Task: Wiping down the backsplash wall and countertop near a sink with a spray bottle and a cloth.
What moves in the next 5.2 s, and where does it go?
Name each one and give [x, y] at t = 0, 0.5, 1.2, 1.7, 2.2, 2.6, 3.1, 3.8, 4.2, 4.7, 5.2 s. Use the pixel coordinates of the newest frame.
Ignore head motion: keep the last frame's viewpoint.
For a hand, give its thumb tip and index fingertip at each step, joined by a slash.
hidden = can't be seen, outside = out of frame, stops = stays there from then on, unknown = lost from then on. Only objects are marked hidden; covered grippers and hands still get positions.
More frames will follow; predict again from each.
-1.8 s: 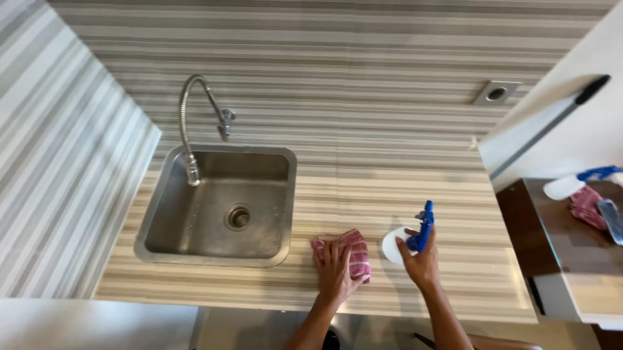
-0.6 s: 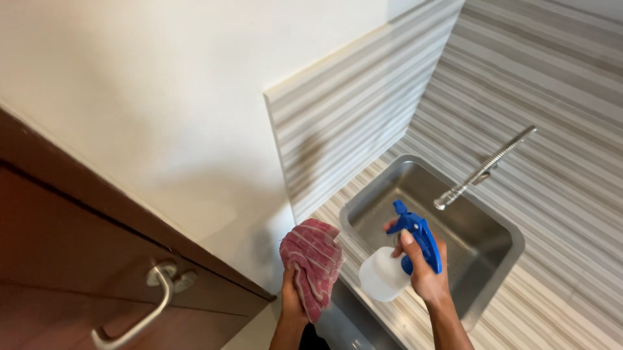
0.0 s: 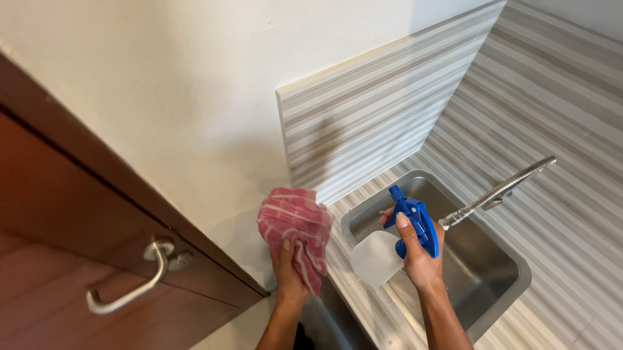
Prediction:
pink striped cloth: [296, 231] [301, 261] [328, 100] [323, 144] [329, 181] [337, 152] [325, 183] [307, 217] [315, 213] [318, 188] [300, 163]
white spray bottle with blue trigger head: [394, 246] [429, 275] [442, 288] [441, 275] [439, 271] [432, 276] [425, 274] [419, 269] [424, 268] [424, 268] [432, 263]
left hand: [286, 241]/[284, 226] [306, 271]/[287, 252] [343, 122]/[334, 83] [328, 156]/[344, 133] [329, 188]/[351, 171] [337, 158]/[354, 140] [329, 188]/[342, 170] [317, 225]/[324, 207] [321, 221]/[332, 205] [318, 194]/[333, 179] [301, 182]/[318, 154]
right hand: [399, 216]/[388, 214] [432, 246]/[420, 244] [442, 262]/[432, 248] [448, 248]/[436, 229] [444, 242]/[433, 228] [431, 249]/[421, 234] [422, 249]/[413, 235] [417, 245]/[409, 232] [433, 241]/[423, 226] [424, 242]/[413, 232] [439, 237]/[427, 227]

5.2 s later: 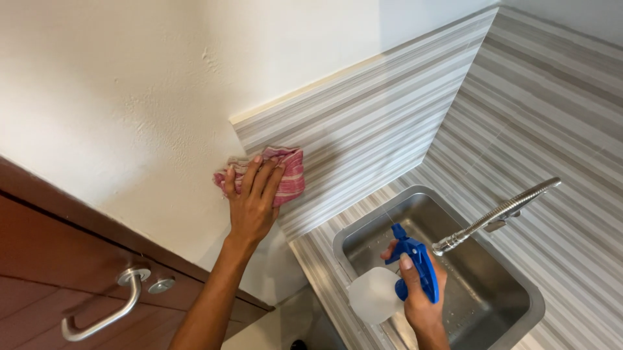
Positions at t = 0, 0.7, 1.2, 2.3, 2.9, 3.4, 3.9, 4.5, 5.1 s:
pink striped cloth: [265, 175] [276, 148] [271, 150] [321, 130] [330, 153] [324, 177] [340, 171] [364, 182] [356, 199]
white spray bottle with blue trigger head: [395, 285] [402, 296] [412, 295] [409, 288] [409, 290] [407, 285] [415, 301] [427, 305] [427, 316]
left hand: [268, 194]/[281, 167] [295, 163]/[306, 129] [289, 168]/[294, 135] [338, 136]/[352, 110] [337, 155]/[357, 138] [337, 184]/[352, 168] [354, 186]/[367, 169] [379, 202]/[383, 190] [370, 214]/[373, 204]
right hand: [403, 257]/[395, 245] [407, 269]/[397, 252] [423, 272]/[413, 252] [415, 262]/[408, 248] [417, 264]/[408, 252] [417, 261]/[408, 247] [418, 281]/[416, 268] [431, 292]/[442, 276] [426, 303]/[438, 287]

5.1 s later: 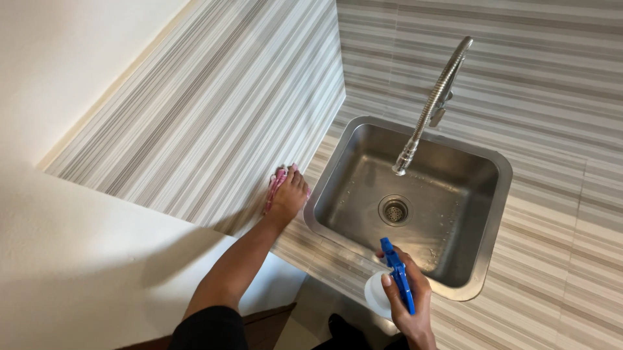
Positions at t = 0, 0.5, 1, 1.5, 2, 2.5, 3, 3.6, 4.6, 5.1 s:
pink striped cloth: [280, 185] [246, 206] [152, 207] [110, 209] [115, 221] [110, 216] [183, 130] [216, 151] [210, 148] [233, 171]
white spray bottle with blue trigger head: [390, 286] [371, 291] [380, 315] [381, 316] [359, 278] [361, 266] [365, 265] [354, 271] [355, 255] [354, 252]
left hand: [302, 191]/[300, 179] [267, 212]/[270, 193] [174, 208]/[161, 175] [146, 198]/[116, 174] [146, 214]/[120, 187] [149, 207]/[107, 181] [199, 137]/[202, 97] [230, 154]/[237, 119] [228, 152]/[229, 118] [253, 175]/[255, 148]
right hand: [384, 274]/[388, 247] [365, 275]/[363, 244] [377, 277]/[365, 241] [376, 262]/[357, 234] [359, 219]/[344, 203] [360, 210]/[348, 192] [366, 213]/[351, 201] [349, 228]/[338, 219] [351, 217]/[341, 209] [348, 216]/[340, 212]

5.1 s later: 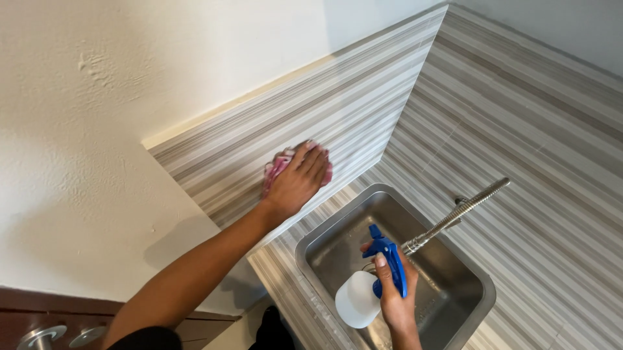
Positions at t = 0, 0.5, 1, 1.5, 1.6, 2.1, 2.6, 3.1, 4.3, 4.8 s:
pink striped cloth: [294, 168] [274, 193] [292, 198] [313, 192] [302, 203] [253, 235] [253, 232] [308, 226] [440, 247] [446, 260]
white spray bottle with blue trigger head: [374, 286] [368, 279] [368, 272] [366, 257] [365, 258] [339, 296] [301, 297] [298, 308] [368, 271] [370, 255]
left hand: [307, 180]/[321, 160] [297, 204]/[309, 193] [318, 205]/[318, 193] [330, 201]/[335, 186] [314, 213]/[320, 199] [273, 245]/[274, 238] [254, 227]/[247, 210] [308, 224]/[305, 200] [392, 266]/[366, 215] [392, 241]/[363, 207]
right hand: [378, 254]/[368, 248] [376, 250]/[366, 244] [378, 244]/[369, 238] [377, 235]/[368, 231] [375, 236]/[367, 232] [346, 273]/[344, 263] [298, 288]/[310, 263] [329, 275]/[366, 233] [426, 246]/[476, 234] [434, 257]/[484, 245]

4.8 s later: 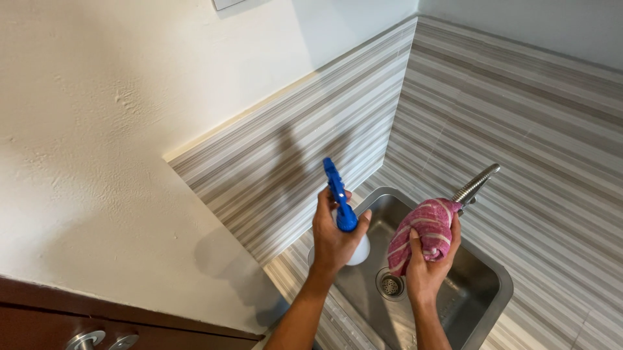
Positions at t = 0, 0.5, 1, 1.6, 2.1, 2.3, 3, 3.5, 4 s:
pink striped cloth: [424, 232] [418, 233] [412, 237] [401, 245] [334, 149] [299, 124] [313, 88] [313, 112] [299, 134]
white spray bottle with blue trigger head: [348, 224] [336, 208] [333, 246] [334, 277] [279, 257] [264, 253] [257, 237] [259, 229] [261, 225]
left hand: [369, 214]/[341, 189] [360, 202]/[346, 180] [353, 239]/[333, 218] [353, 264]/[339, 255] [302, 250]/[280, 220] [287, 246]/[267, 217] [278, 234]/[263, 207] [282, 229]/[268, 202] [282, 228]/[272, 206]
right hand: [413, 231]/[456, 215] [408, 230]/[448, 210] [409, 238]/[444, 219] [404, 242]/[430, 226] [325, 149]/[349, 129] [293, 129]/[317, 101] [313, 85]/[349, 71] [320, 117]/[344, 99] [298, 141]/[308, 121]

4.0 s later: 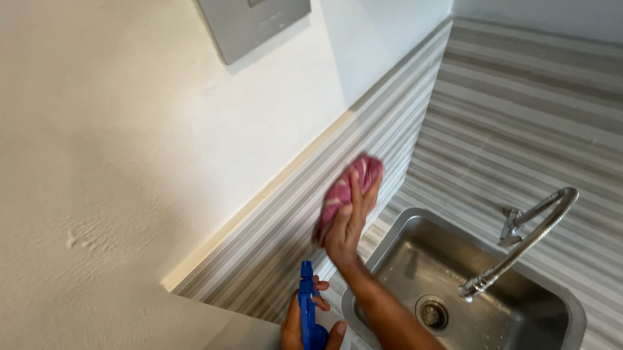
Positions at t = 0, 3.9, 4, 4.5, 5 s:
pink striped cloth: [348, 194] [382, 168] [344, 217] [350, 207] [391, 198]
white spray bottle with blue trigger head: [315, 326] outside [296, 346] [310, 315] hidden
left hand: [341, 318]/[318, 286] [289, 348]/[306, 330] [283, 342]/[305, 315] [298, 305]/[321, 293] unknown
right hand: [350, 206]/[354, 173] [358, 182]/[405, 137] [311, 226]/[365, 171] [322, 205]/[372, 165] [387, 191]/[416, 162]

